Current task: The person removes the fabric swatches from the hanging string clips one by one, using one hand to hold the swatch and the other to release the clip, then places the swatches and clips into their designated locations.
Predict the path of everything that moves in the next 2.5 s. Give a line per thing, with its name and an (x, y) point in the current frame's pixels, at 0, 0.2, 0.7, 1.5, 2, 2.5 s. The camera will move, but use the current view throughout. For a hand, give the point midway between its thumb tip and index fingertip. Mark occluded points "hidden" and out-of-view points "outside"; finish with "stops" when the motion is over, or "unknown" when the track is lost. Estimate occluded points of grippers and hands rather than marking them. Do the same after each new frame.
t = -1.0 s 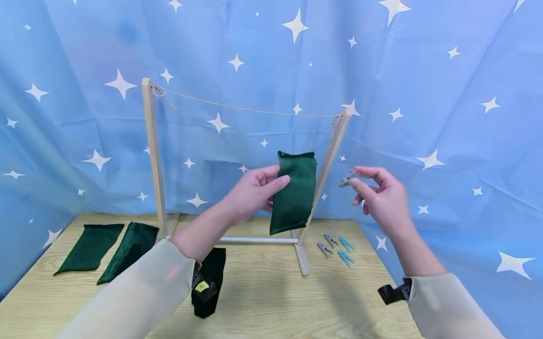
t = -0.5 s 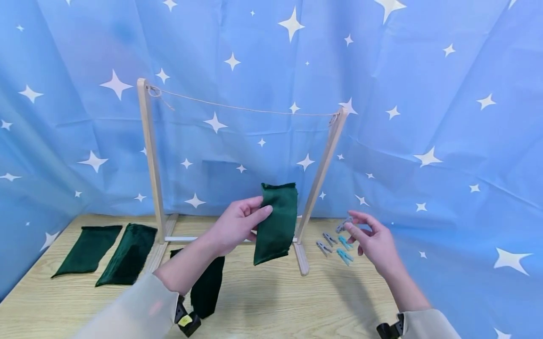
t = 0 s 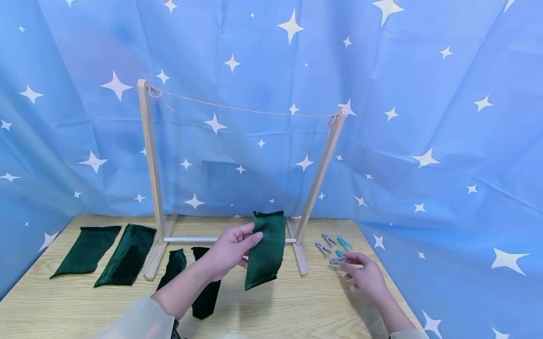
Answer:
dark green fabric swatch: (266, 250) (261, 256) (257, 266) (247, 279) stops
left hand: (267, 229) (262, 236) (260, 246) (252, 259) (247, 263) (257, 287)
right hand: (349, 258) (351, 268) (349, 271) stops

